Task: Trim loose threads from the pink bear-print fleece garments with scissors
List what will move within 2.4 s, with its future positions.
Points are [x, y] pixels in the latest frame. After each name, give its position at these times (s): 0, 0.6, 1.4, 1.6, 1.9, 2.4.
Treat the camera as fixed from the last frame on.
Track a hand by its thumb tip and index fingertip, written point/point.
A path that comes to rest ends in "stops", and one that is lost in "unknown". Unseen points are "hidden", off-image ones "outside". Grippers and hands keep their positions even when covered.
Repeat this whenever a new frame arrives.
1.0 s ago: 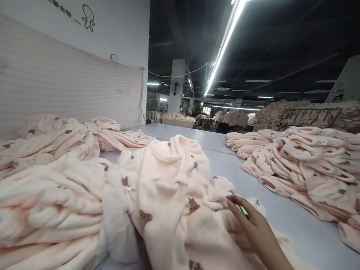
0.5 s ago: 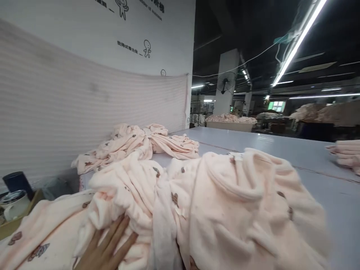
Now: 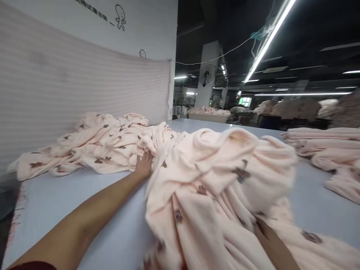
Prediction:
green-handled thread scissors: [309, 269] outside outside outside outside hidden
bundle of pink bear-print fleece tops: [217, 195] outside outside outside outside [232, 246]
bundle of pink bear-print fleece garments: [128, 149] [75, 203] stops
left hand: [156, 166]/[156, 158] outside unknown
right hand: [239, 209]/[240, 206] outside/[297, 265] outside outside outside unknown

